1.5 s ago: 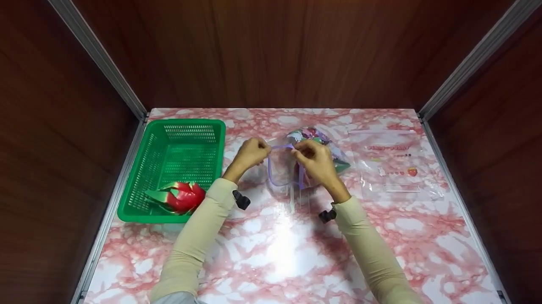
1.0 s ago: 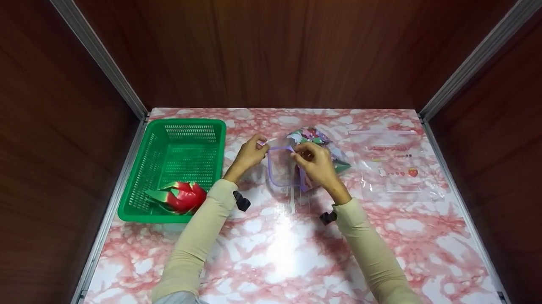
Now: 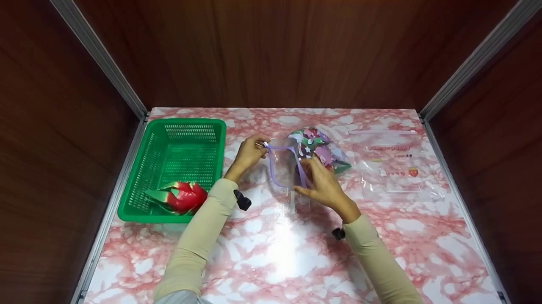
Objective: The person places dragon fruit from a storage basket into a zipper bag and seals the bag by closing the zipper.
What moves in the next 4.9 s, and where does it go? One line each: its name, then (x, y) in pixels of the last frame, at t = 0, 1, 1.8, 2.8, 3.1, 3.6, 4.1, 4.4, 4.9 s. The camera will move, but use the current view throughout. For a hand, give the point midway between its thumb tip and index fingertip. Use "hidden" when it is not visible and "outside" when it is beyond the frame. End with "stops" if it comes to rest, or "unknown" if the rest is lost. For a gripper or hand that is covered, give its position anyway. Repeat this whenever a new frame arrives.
clear bag with purple zipper containing dragon fruit: (306, 158) (307, 156) (305, 149) (296, 159) stops
left hand: (272, 144) (273, 141) (270, 129) (259, 121) stops
right hand: (300, 173) (318, 171) (342, 150) (349, 129) (347, 127) (346, 125) (346, 120) (344, 110) (314, 102)

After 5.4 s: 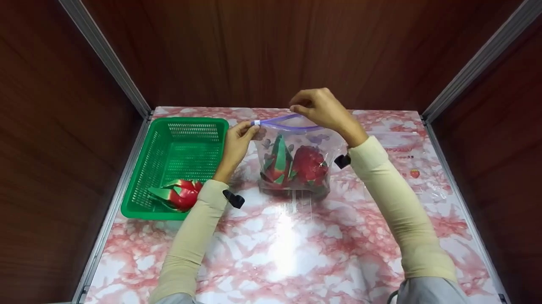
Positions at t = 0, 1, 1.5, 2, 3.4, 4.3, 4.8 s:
right hand: (295, 106) (269, 112) (260, 118) (260, 120) (264, 120) (267, 121) (273, 122)

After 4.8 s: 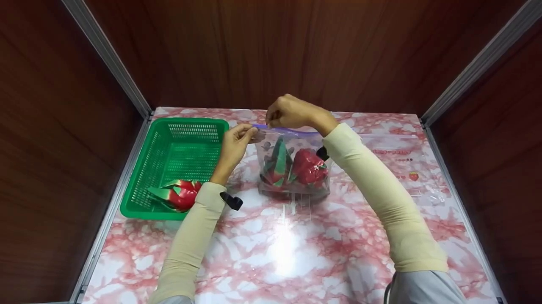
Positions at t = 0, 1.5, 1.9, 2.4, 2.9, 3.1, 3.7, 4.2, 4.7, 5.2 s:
clear bag with purple zipper containing dragon fruit: (296, 160) (295, 159) (294, 159) (291, 159) (289, 159) (289, 159) (286, 158) stops
left hand: (262, 127) (259, 127) (259, 127) (255, 126) (252, 126) (251, 125) (247, 125) stops
right hand: (273, 123) (283, 124) (287, 124) (291, 125) (296, 125) (298, 125) (303, 124) (307, 124) (314, 124) (319, 124)

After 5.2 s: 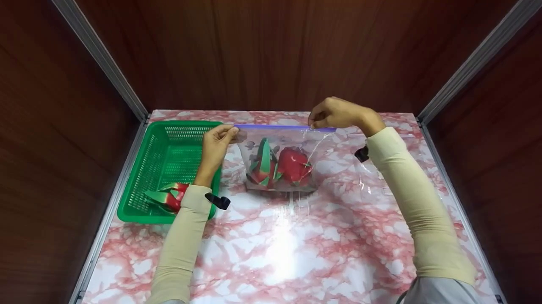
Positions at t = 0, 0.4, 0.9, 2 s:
right hand: (315, 125) (320, 125) (325, 125) (333, 125)

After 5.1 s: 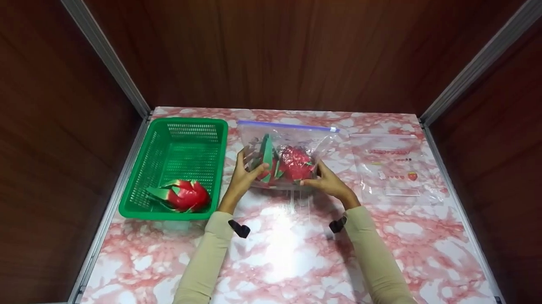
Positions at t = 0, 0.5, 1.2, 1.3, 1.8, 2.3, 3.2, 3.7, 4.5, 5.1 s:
clear bag with purple zipper containing dragon fruit: (285, 156) (284, 156) (285, 150) (285, 149) (282, 145) (281, 141) (281, 135) stops
left hand: (262, 150) (263, 163) (266, 162) (265, 160) (266, 157) (265, 147) (265, 138) stops
right hand: (312, 164) (313, 167) (311, 165) (312, 163) (310, 158) (310, 154) (308, 144) stops

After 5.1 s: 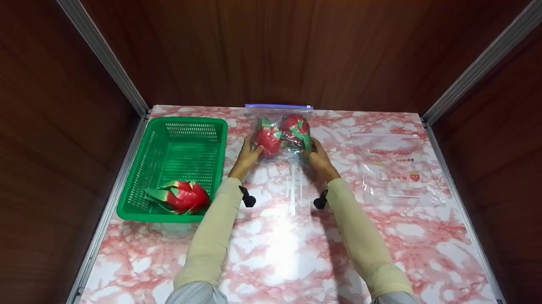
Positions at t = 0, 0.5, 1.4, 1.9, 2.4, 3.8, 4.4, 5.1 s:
empty clear zipper bag with pink print: (396, 168) (396, 168) (396, 168) (396, 168) (396, 168) (377, 166) (376, 167) (366, 177)
left hand: (262, 137) (259, 139) (294, 142) (321, 149) (333, 162) (342, 179) (342, 177) (337, 177)
right hand: (309, 142) (312, 142) (347, 143) (376, 149) (398, 158) (402, 175) (418, 176) (412, 174)

